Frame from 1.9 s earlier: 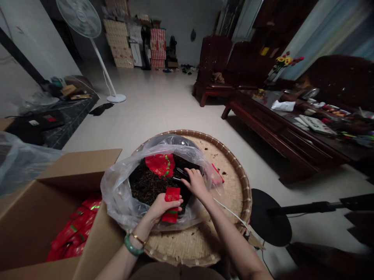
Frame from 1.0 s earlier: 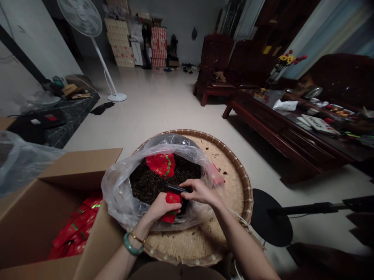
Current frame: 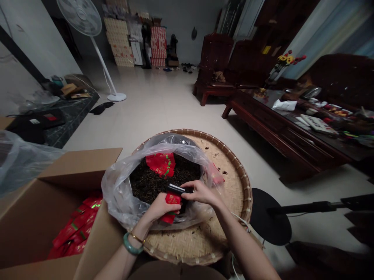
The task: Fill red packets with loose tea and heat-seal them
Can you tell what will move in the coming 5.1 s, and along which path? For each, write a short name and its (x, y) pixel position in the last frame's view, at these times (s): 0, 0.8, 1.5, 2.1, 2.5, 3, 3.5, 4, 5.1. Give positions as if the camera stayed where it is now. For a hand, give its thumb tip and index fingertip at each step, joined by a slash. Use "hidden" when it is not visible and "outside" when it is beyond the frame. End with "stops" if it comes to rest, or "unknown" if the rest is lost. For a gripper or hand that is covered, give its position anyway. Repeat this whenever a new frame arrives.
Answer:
red foil tea packet: (171, 207) (171, 204) (172, 207) (11, 229) hidden hidden hidden hidden hidden
black handheld heat sealer: (184, 191) (185, 188) (188, 189) (191, 189) stops
red foil tea packet: hidden hidden hidden hidden (156, 166) (163, 171) (171, 191) (172, 195) (175, 195)
left hand: (183, 208)/(180, 203) (182, 207)/(180, 202) (181, 210)/(178, 206) (108, 200)/(115, 170) (155, 169)/(153, 164) (162, 172)/(165, 171) (171, 188)/(172, 184) (174, 191)/(174, 187) (172, 196)/(174, 193)
right hand: (183, 195)/(179, 190) (184, 193)/(180, 188) (172, 188)/(173, 188) (180, 172)/(176, 177) (175, 180)/(173, 183) (175, 178)/(173, 168) (178, 183)/(173, 173) (178, 185)/(174, 178) (182, 195)/(180, 197)

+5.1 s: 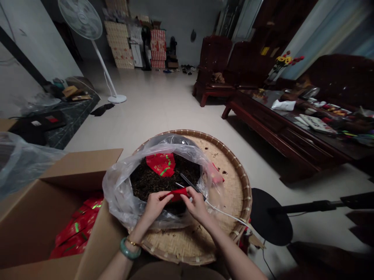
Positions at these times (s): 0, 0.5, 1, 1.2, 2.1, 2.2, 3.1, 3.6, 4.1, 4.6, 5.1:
red foil tea packet: (175, 194) (176, 205) (176, 207) (176, 208) (157, 193) (157, 193) (155, 191) (158, 192) (162, 193) stops
handful of loose dark tea leaves: hidden hidden hidden hidden (171, 199) (170, 198) (175, 195) (178, 192) (182, 191) (184, 189) (182, 194)
left hand: (172, 195)/(174, 193) (170, 196)/(176, 197) (177, 212)/(182, 198) (178, 213)/(181, 199) (159, 195)/(157, 186) (159, 195)/(157, 186) (158, 193)/(155, 185) (160, 194)/(159, 185) (163, 195)/(162, 186) stops
right hand: (182, 194)/(180, 196) (179, 203)/(171, 207) (182, 201)/(175, 209) (180, 202)/(175, 211) (168, 203)/(166, 187) (168, 202)/(166, 188) (179, 186)/(174, 187) (180, 185)/(177, 180) (183, 183)/(180, 181) (185, 181)/(181, 178) (185, 183)/(180, 183)

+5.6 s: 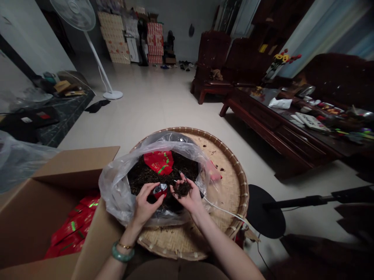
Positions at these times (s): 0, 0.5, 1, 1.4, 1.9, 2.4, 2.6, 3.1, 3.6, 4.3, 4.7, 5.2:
red foil tea packet: (160, 191) (160, 192) (164, 193) (168, 192) (165, 191) (164, 192) stops
handful of loose dark tea leaves: (183, 188) (183, 188) (184, 184) (182, 180) (174, 183) (169, 187) (167, 188) hidden hidden hidden hidden hidden
left hand: (161, 194)/(160, 185) (162, 194)/(161, 185) (165, 196)/(164, 184) (169, 195)/(169, 183) (169, 195)/(168, 182) (169, 194)/(166, 184) (167, 194)/(164, 183) (166, 196)/(165, 183) stops
right hand: (184, 180)/(183, 177) (185, 179)/(184, 177) (187, 176)/(184, 173) (190, 169)/(182, 169) (185, 173)/(174, 172) (173, 183)/(167, 175) (170, 189)/(170, 173) (170, 195)/(166, 189) (168, 193)/(160, 190) (170, 195)/(162, 192) (169, 192)/(163, 187) (167, 194)/(165, 193)

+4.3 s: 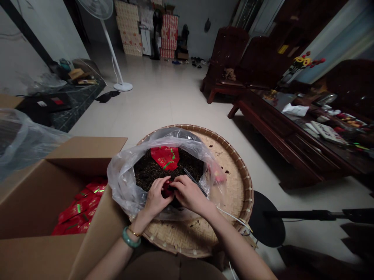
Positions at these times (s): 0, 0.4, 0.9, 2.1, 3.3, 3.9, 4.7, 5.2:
left hand: (170, 192)/(170, 178) (169, 192)/(172, 179) (169, 193)/(172, 177) (170, 194)/(171, 176) (173, 196)/(176, 180) (173, 194)/(174, 187) (175, 192)/(177, 184) (178, 200)/(175, 192)
right hand: (176, 191)/(168, 186) (175, 187)/(169, 182) (172, 189)/(171, 188) (176, 193)/(171, 187) (178, 191)/(175, 192) (187, 187)/(184, 186) (190, 190)/(186, 188) (182, 179)/(182, 182)

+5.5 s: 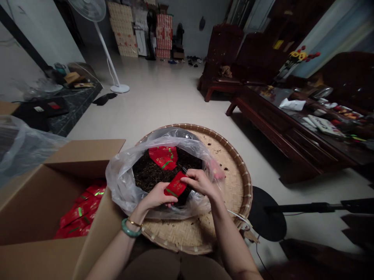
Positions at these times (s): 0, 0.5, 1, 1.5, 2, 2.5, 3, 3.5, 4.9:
red foil tea packet: (176, 186) (177, 188) (177, 192) (178, 193) (177, 195) (176, 194) (174, 194) (176, 194) (173, 192)
left hand: (178, 201)/(176, 194) (177, 203)/(176, 196) (180, 205)/(179, 195) (182, 200)/(181, 193) (179, 198)/(183, 191) (179, 198)/(182, 190) (178, 198)/(180, 192) (177, 197)/(180, 190) (173, 195)/(174, 189)
right hand: (180, 179)/(189, 186) (176, 190)/(175, 191) (177, 189)/(179, 195) (178, 194)/(182, 193) (186, 193)/(185, 194) (182, 193)/(183, 192) (184, 191)/(184, 194) (185, 188)/(183, 190) (191, 180)/(191, 184)

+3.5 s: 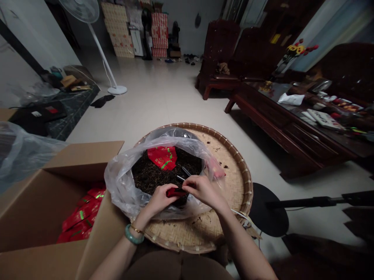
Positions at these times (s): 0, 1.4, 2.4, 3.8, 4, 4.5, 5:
left hand: (176, 197)/(179, 190) (173, 195)/(174, 189) (171, 192)/(175, 184) (170, 192)/(173, 194) (168, 191)/(171, 193) (172, 191)/(175, 193) (180, 194)/(179, 188)
right hand: (184, 188)/(182, 190) (190, 180)/(190, 183) (179, 187)/(174, 183) (174, 193)/(173, 193) (176, 194)/(172, 190) (173, 196)/(174, 193) (180, 182)/(180, 176)

